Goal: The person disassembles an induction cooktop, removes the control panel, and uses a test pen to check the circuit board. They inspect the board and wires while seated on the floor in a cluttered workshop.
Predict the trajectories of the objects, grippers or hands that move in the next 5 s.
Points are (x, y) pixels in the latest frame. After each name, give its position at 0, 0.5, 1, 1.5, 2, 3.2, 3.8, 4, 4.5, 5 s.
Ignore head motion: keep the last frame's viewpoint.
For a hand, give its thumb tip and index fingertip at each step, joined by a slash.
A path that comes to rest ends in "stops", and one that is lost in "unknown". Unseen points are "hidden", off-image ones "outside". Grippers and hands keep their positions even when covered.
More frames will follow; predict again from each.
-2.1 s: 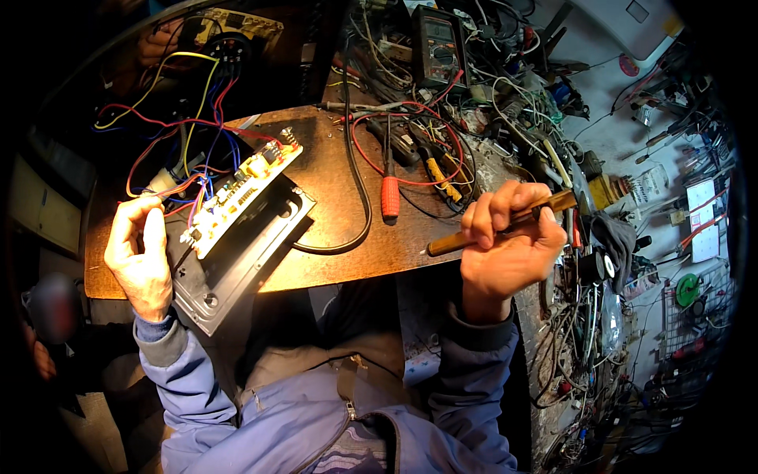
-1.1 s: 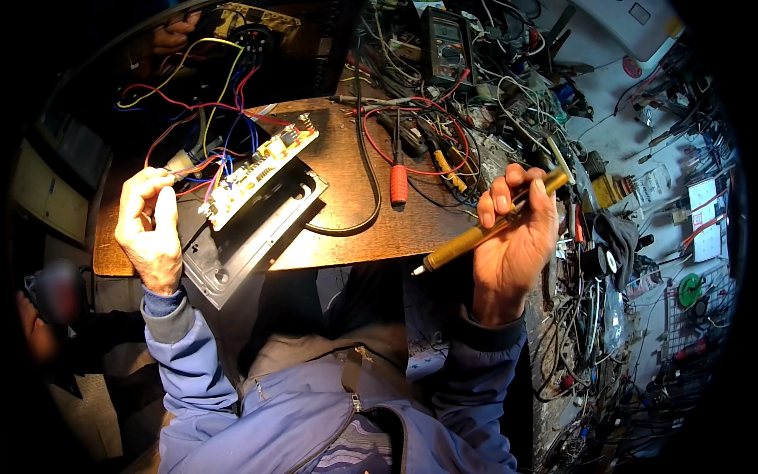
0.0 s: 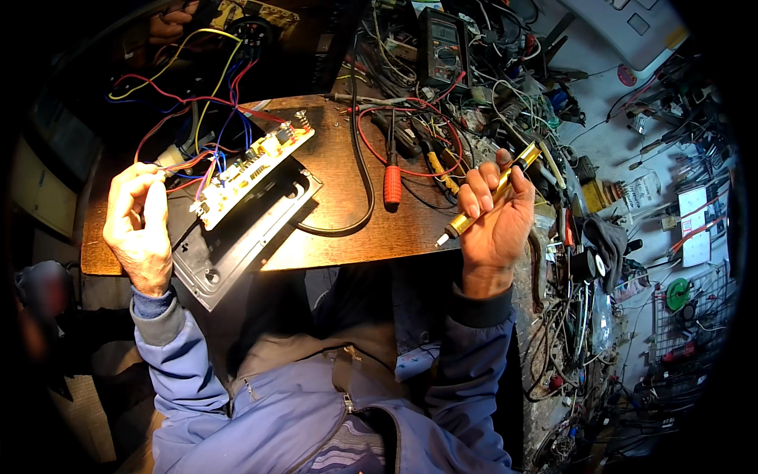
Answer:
gold desoldering pump: (491, 193) (476, 211) (476, 218) (485, 214) (490, 211) (420, 253) (268, 252) (240, 270) (136, 329) (106, 337)
left hand: (155, 184)/(153, 178) (410, 282)/(398, 260) (397, 271)/(395, 266) (373, 302)/(355, 305) (339, 301)/(337, 297) (395, 294)/(370, 207) (196, 240)/(286, 238) (142, 244)/(245, 300) (74, 331)/(116, 355) (59, 328)/(83, 344)
right hand: (523, 168)/(507, 153) (514, 184)/(497, 167) (514, 194)/(498, 176) (519, 191)/(502, 172) (504, 191)/(488, 168) (476, 278)/(384, 227) (306, 311)/(302, 291) (296, 316)/(295, 298) (399, 219)/(392, 213) (410, 218)/(400, 209)

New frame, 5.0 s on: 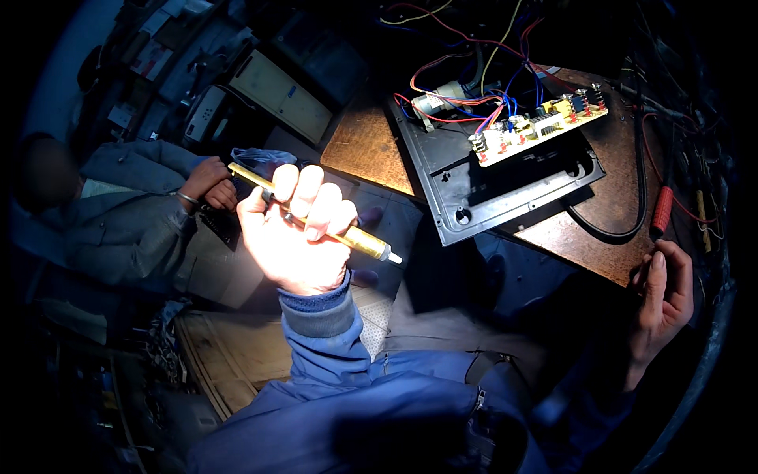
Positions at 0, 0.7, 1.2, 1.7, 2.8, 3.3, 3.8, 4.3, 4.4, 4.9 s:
gold desoldering pump: (313, 213) (308, 217) (315, 221) (288, 212) (275, 215) (271, 220) (264, 206) (239, 216) (234, 217) (242, 218)
left hand: (262, 184)/(281, 206) (271, 200)/(287, 174) (269, 199)/(317, 225) (243, 197)/(285, 219) (239, 203)/(272, 202) (228, 204)/(265, 193) (220, 191)/(258, 187) (186, 205)/(239, 219) (189, 208)/(245, 227) (195, 209)/(253, 229)

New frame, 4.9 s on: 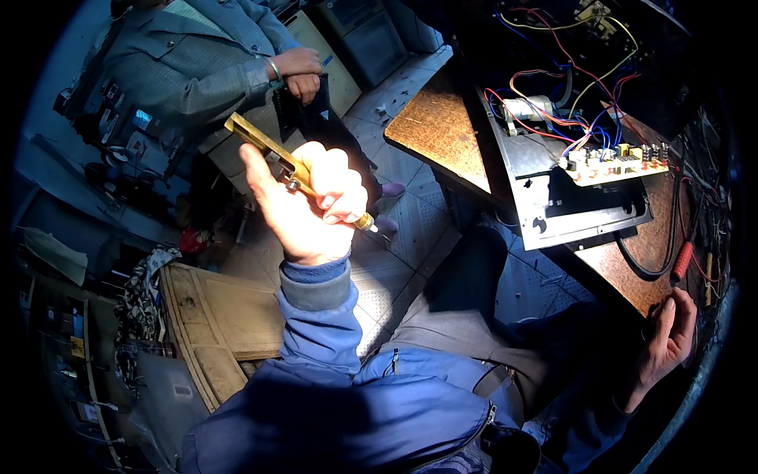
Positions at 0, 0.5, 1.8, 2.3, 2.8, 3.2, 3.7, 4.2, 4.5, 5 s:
gold desoldering pump: (300, 173) (298, 171) (298, 180) (316, 191) (392, 252) (394, 268) (372, 237) (301, 201) (301, 218) (313, 179)
left hand: (240, 150)/(309, 189) (262, 167)/(313, 128) (251, 157)/(308, 160) (277, 168)/(325, 148) (371, 231)/(394, 232) (378, 242)/(392, 248) (380, 242)/(385, 224) (292, 215)/(298, 196) (302, 222)/(301, 213) (308, 194)/(314, 175)

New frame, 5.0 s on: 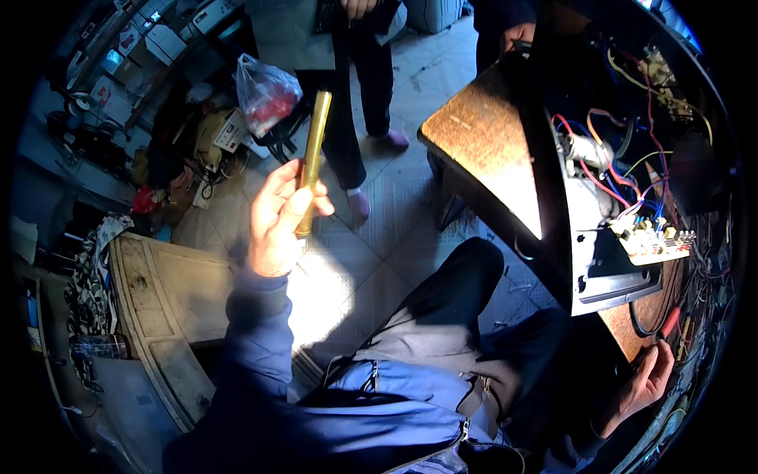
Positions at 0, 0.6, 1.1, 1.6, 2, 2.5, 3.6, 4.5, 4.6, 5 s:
gold desoldering pump: (311, 168) (467, 66) (409, 99) (366, 104) (368, 114) (363, 125) (348, 129) (418, 60) (441, 75) (449, 92)
left hand: (305, 191)/(310, 162) (472, 102)/(468, 81) (408, 139)/(431, 105) (344, 107)/(402, 114) (339, 102)/(399, 118) (328, 90)/(387, 103) (322, 97)/(357, 96) (462, 88)/(461, 83) (469, 103)/(469, 98) (474, 135)/(479, 127)

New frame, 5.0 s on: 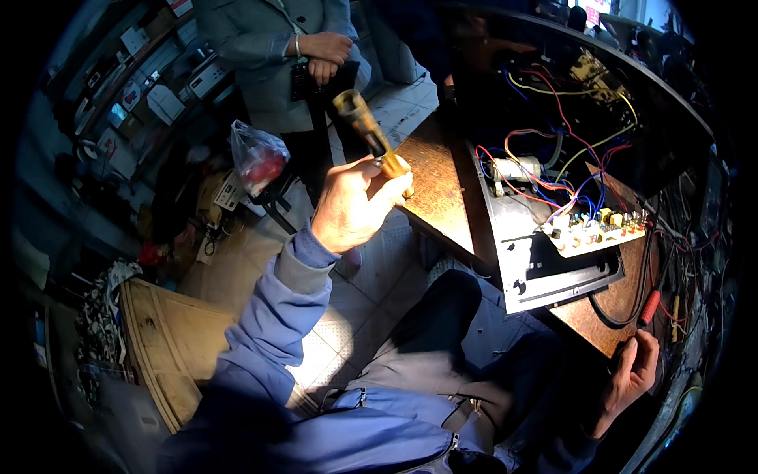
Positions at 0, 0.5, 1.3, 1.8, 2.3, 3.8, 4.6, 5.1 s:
gold desoldering pump: (379, 147) (329, 148) (348, 138) (363, 132) (334, 129) (337, 121) (382, 126) (361, 146)
left hand: (402, 178)/(409, 170) (381, 171)/(387, 169) (382, 170)/(388, 176) (384, 160)/(389, 164) (376, 156)/(378, 152) (379, 154)/(381, 155) (400, 169)/(397, 167) (365, 178)/(381, 170)

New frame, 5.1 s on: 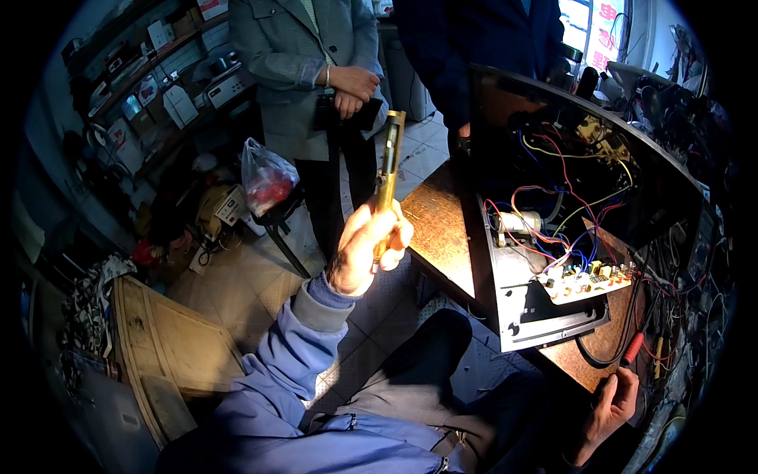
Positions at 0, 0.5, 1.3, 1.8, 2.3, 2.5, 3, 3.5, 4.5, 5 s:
gold desoldering pump: (386, 190) (371, 216) (359, 214) (343, 212) (363, 211) (354, 203) (321, 146) (327, 167) (346, 204) (333, 200)
left hand: (387, 219)/(401, 213) (339, 205)/(386, 230) (309, 158)/(354, 229) (320, 169)/(341, 183) (351, 166)/(384, 166) (348, 168)/(376, 162) (337, 142)/(354, 106) (314, 145)/(356, 141) (288, 145)/(336, 218) (307, 157)/(331, 174)

